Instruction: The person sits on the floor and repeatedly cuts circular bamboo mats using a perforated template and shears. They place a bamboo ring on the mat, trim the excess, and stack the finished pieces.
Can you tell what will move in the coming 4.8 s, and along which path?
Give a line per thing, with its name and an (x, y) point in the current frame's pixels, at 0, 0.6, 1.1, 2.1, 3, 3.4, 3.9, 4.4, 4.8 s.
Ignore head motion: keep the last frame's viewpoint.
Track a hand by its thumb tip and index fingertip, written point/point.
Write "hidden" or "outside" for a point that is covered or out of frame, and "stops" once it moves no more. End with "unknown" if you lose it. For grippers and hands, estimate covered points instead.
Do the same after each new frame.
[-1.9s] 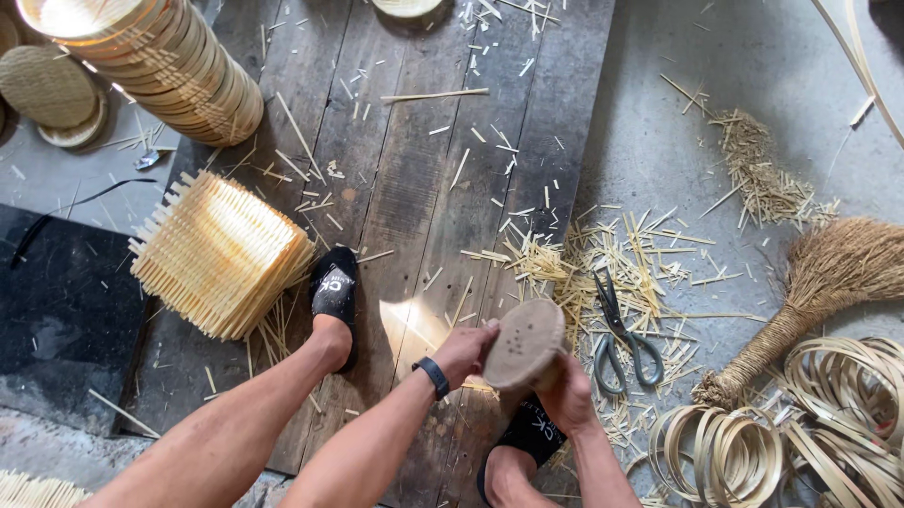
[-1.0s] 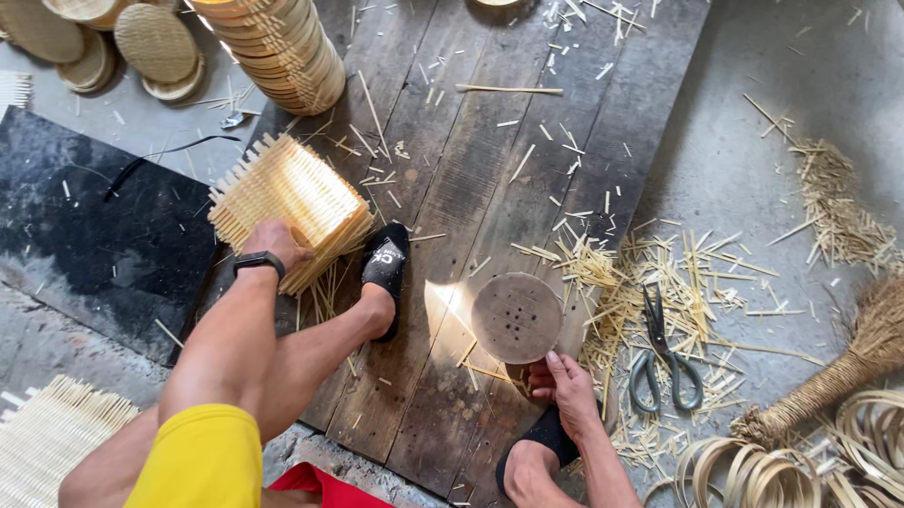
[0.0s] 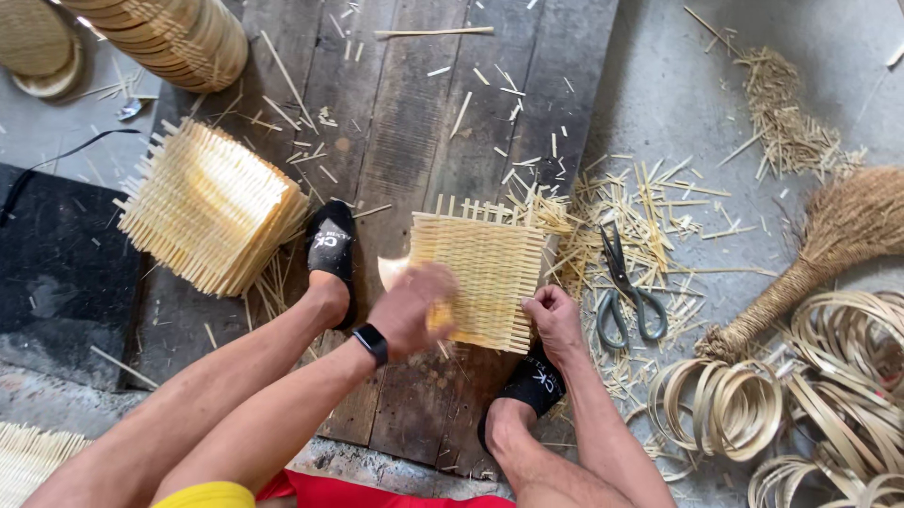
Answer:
thin bamboo ring: hidden hidden hidden (683, 418) (688, 425) (732, 437) (527, 432) (494, 428) (531, 374)
left hand: (447, 324)/(450, 291) (429, 262)/(409, 230) (533, 400)/(559, 384) (509, 392)/(544, 379) (537, 415)/(555, 402) (562, 411)/(585, 386) (508, 339)/(515, 351) (476, 288)/(462, 348) (496, 260)/(518, 300)
right hand: (522, 300)/(532, 300) (518, 303)/(525, 298) (626, 319)/(659, 310) (692, 439)/(706, 442) (697, 439)/(692, 439) (723, 431)/(717, 429) (530, 386)/(546, 363) (489, 366)/(501, 361) (550, 318)/(559, 294)

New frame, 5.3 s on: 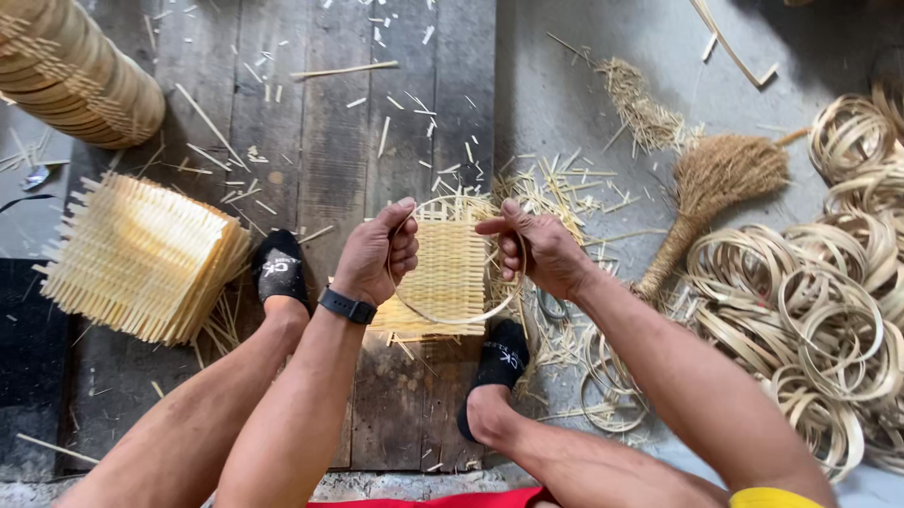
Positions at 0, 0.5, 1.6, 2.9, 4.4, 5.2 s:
round perforated wooden template: hidden hidden hidden hidden (420, 280) (451, 281)
square woven bamboo mat: (435, 274) (435, 274) (435, 274) (431, 267) (433, 284) (454, 277)
thin bamboo ring: (455, 261) (424, 248) (424, 280) (432, 288) hidden hidden
dark metal shears: (552, 275) (552, 275) (552, 275) (552, 275) (548, 268) (505, 288)
left hand: (408, 204)/(406, 231) (366, 213)/(374, 224) (380, 273)/(373, 267) (425, 243)/(426, 240) (402, 311)/(403, 280) (461, 300)/(430, 251)
right hand: (512, 206)/(482, 235) (477, 250)/(475, 247) (465, 273)/(471, 268) (413, 321)/(414, 268) (546, 309)/(569, 284) (505, 309)/(532, 295)

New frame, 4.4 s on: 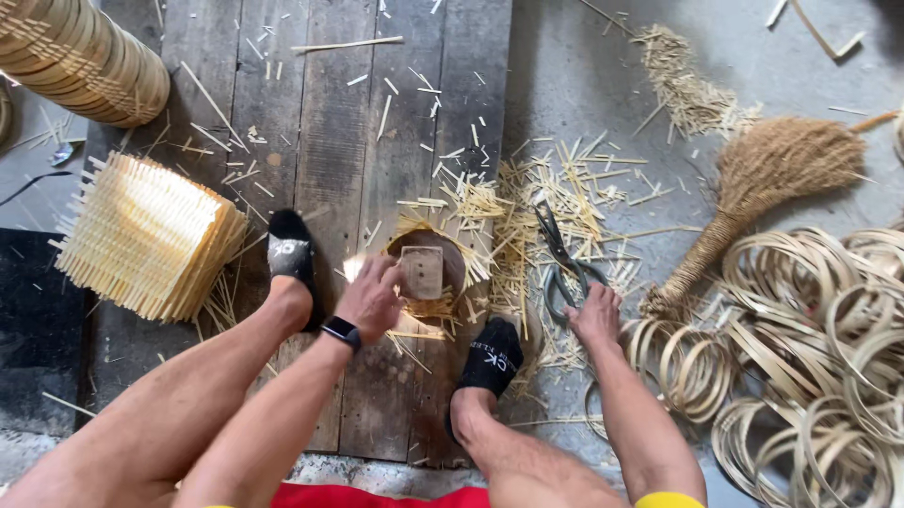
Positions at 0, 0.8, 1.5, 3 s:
round perforated wooden template: (424, 271) (455, 274) (454, 281) (456, 283)
square woven bamboo mat: (428, 279) (449, 278) (445, 284) (442, 286)
dark metal shears: (566, 264) (515, 289) stops
left hand: (404, 301)/(405, 270) (466, 294)/(434, 242) (452, 306)/(460, 250) (453, 318)/(463, 249)
right hand: (563, 307)/(590, 282) (515, 305)/(546, 292) (537, 290)/(550, 284) (534, 293)/(543, 285)

